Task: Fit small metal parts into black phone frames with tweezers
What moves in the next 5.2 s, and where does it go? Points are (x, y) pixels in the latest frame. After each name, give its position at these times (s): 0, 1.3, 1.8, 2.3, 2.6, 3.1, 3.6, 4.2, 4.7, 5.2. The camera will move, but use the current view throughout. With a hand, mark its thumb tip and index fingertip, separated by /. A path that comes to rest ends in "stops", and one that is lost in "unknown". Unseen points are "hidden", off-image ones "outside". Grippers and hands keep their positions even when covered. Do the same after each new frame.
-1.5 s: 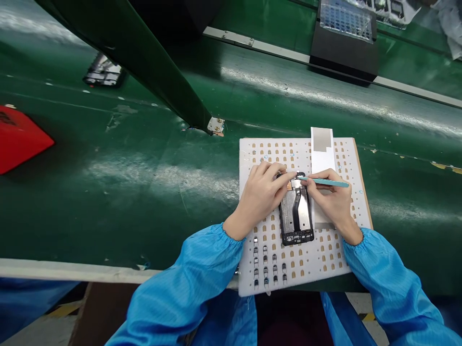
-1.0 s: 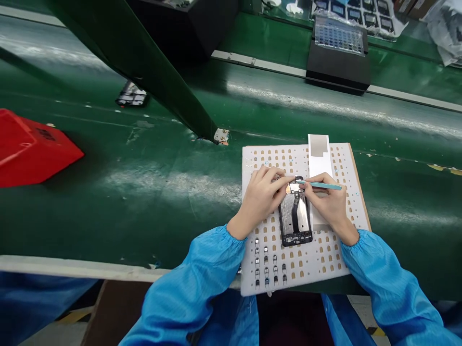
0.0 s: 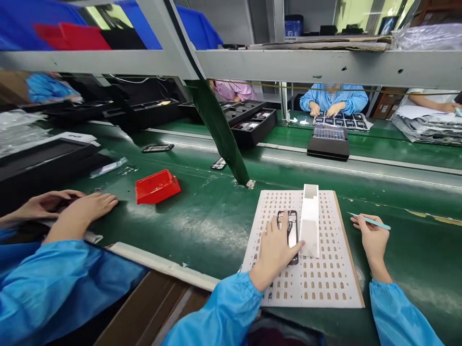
teal tweezers: (370, 221) (361, 219) (367, 219) (363, 220) (330, 267) (291, 270) (290, 271) (289, 274) (287, 262) (297, 198)
black phone frame: (288, 235) (284, 167) (284, 167) (284, 167) (284, 167) (284, 167) hidden hidden hidden hidden
black phone frame: (219, 163) hidden hidden (227, 212) (276, 226) (278, 231) stops
small metal part: hidden hidden hidden hidden hidden (270, 276) (270, 276) (263, 280) (265, 258) (282, 208)
left hand: (297, 237)/(285, 210) (225, 169)/(224, 175) unknown
right hand: (357, 213)/(360, 217) (351, 216)/(355, 219) (352, 214)/(356, 217) (348, 215)/(354, 217) (313, 265)/(316, 265) (274, 271)/(282, 274) (273, 271)/(281, 273) (275, 274)/(283, 278) (275, 258)/(279, 257) (284, 201)/(293, 204)

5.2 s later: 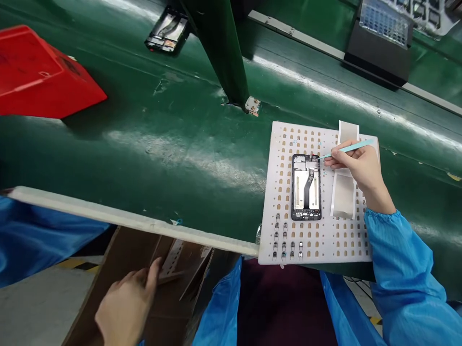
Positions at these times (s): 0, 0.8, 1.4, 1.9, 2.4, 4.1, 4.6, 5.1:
teal tweezers: (348, 148) (398, 177) (392, 176) (387, 174) (391, 176) (392, 180) (396, 176) (412, 185)
black phone frame: (306, 186) (306, 186) (317, 183) (444, 141) (406, 129) (433, 138) stops
small metal part: (318, 159) (369, 171) (368, 171) hidden hidden (361, 174) (370, 168) (384, 177)
left hand: (163, 267)/(160, 276) (293, 207)/(278, 179) (333, 186)/(311, 146) (440, 147)/(442, 120) (414, 136)/(411, 124) unknown
right hand: (328, 150)/(332, 154) (385, 172)/(383, 173) (395, 169)/(377, 172) (393, 170)/(370, 167) (391, 172)/(375, 174) (380, 175)/(379, 178) (399, 176)/(380, 174) (409, 178)/(387, 176)

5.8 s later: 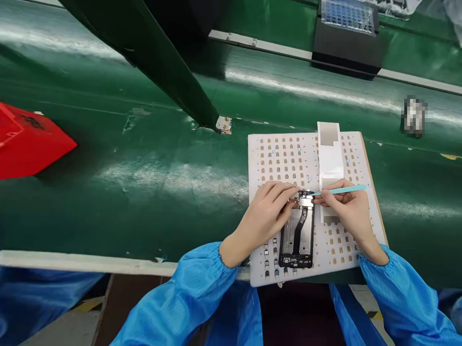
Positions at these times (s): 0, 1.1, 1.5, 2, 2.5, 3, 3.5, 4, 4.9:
teal tweezers: (339, 190) (338, 189) (389, 192) (375, 180) (376, 181) (348, 197) (338, 197) (339, 198) (341, 202)
left hand: (291, 202)/(302, 191) (290, 207)/(304, 195) (296, 199)/(309, 190) (327, 202)/(339, 189) (328, 204)/(341, 190) (297, 196)/(305, 191) stops
right hand: (319, 190)/(323, 195) (321, 188)/(323, 193) (363, 187)/(364, 188) (358, 177)/(360, 180) (359, 177)/(360, 180) (330, 194)/(332, 195) (320, 194)/(323, 196) (320, 195)/(324, 198) (321, 197)/(324, 200)

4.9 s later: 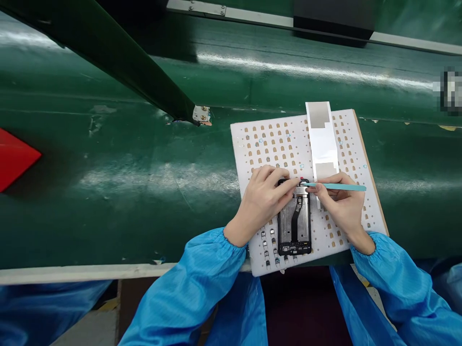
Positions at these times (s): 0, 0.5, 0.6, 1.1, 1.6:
teal tweezers: (336, 186) (332, 190) (331, 192) (328, 197) (328, 196)
right hand: (314, 183)/(319, 186) (312, 188)/(313, 188) (312, 189)/(313, 189) (311, 190)/(308, 194) (312, 190)/(310, 193)

